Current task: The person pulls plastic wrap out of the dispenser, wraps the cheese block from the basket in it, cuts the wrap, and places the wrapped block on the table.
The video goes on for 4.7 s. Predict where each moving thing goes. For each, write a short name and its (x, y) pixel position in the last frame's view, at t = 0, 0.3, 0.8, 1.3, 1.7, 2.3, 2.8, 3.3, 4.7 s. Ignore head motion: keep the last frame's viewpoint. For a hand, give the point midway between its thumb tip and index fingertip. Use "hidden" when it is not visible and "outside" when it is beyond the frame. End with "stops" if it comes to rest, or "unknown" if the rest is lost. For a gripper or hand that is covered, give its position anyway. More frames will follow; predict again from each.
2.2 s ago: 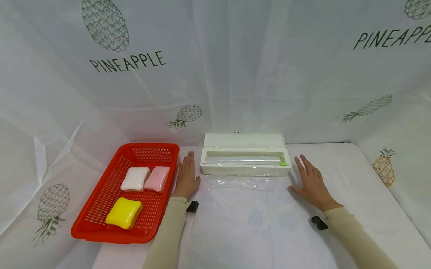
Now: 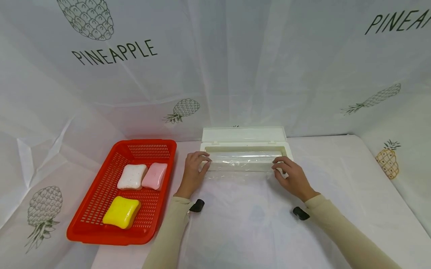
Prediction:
clear plastic wrap sheet: (242, 170) (243, 161) (244, 163) (246, 159) (247, 158) (247, 154) (249, 151) (250, 149) (250, 139)
left hand: (211, 163) (210, 158) (215, 165) (212, 160) (213, 164) (210, 155) (205, 147) (202, 145) (189, 128)
right hand: (277, 169) (281, 163) (280, 163) (288, 156) (289, 156) (292, 153) (301, 146) (308, 143) (321, 123)

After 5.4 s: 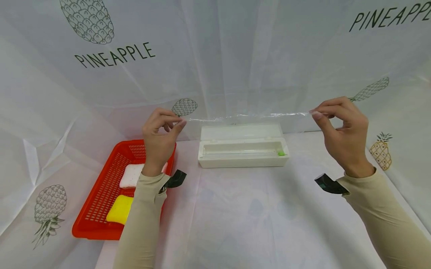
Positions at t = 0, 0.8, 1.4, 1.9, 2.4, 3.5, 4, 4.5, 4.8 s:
pink cheese block: (156, 174) (156, 174) (156, 174) (156, 174) (156, 174) (156, 175) (157, 174) (158, 170) (153, 161)
clear plastic wrap sheet: (246, 132) (245, 170) (243, 202) (242, 203) (243, 206) stops
left hand: (183, 120) (185, 182) (201, 246) (200, 250) (200, 249) (156, 178) (160, 175) (155, 173) (150, 164)
right hand: (320, 111) (322, 182) (292, 251) (291, 253) (293, 260) stops

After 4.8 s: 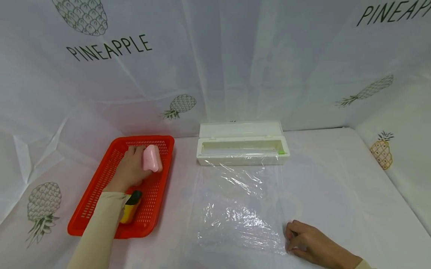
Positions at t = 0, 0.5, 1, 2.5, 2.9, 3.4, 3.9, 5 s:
pink cheese block: (151, 158) (167, 161) (212, 189) (243, 214) (242, 213) (242, 213) (242, 213) (242, 209)
clear plastic wrap sheet: (240, 205) (240, 205) (240, 205) (240, 205) (240, 205) (242, 205) (242, 197) (242, 194)
left hand: (148, 161) (162, 163) (210, 189) (244, 219) (214, 247) (207, 244) (205, 221) (237, 225)
right hand: (291, 259) (290, 258) (291, 258) (291, 259) (290, 258) (293, 257) (291, 226) (252, 219)

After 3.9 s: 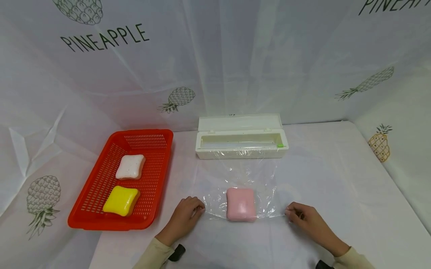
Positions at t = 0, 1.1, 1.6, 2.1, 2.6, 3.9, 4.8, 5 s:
pink cheese block: (241, 204) (241, 202) (241, 203) (241, 199) (243, 193) (239, 176) (240, 172) (240, 172)
clear plastic wrap sheet: (241, 191) (241, 188) (241, 188) (241, 187) (242, 184) (239, 174) (240, 170) (240, 170)
left hand: (205, 214) (236, 218) (236, 213) (239, 208) (239, 198) (237, 178) (238, 174) (238, 174)
right hand: (289, 218) (250, 211) (247, 211) (248, 205) (248, 194) (246, 175) (245, 172) (252, 169)

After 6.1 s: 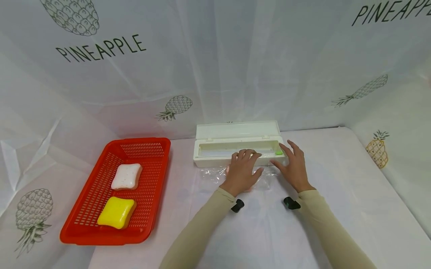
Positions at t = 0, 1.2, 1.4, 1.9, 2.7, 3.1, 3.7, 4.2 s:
left hand: (264, 163) (281, 153) (281, 152) (275, 153) (282, 154) (279, 153) (277, 154) (270, 156)

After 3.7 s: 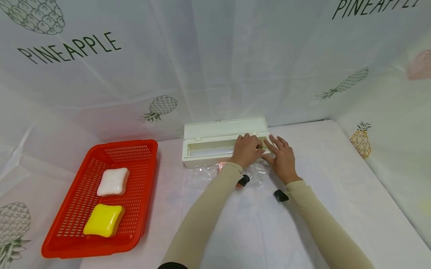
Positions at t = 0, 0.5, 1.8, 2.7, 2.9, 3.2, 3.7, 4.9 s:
green sliding cutter tab: (264, 149) (264, 149) (266, 149) hidden hidden hidden hidden (205, 153)
left hand: (266, 151) (259, 153) (266, 151) (267, 150) (266, 150) (266, 150) (266, 150) (214, 156)

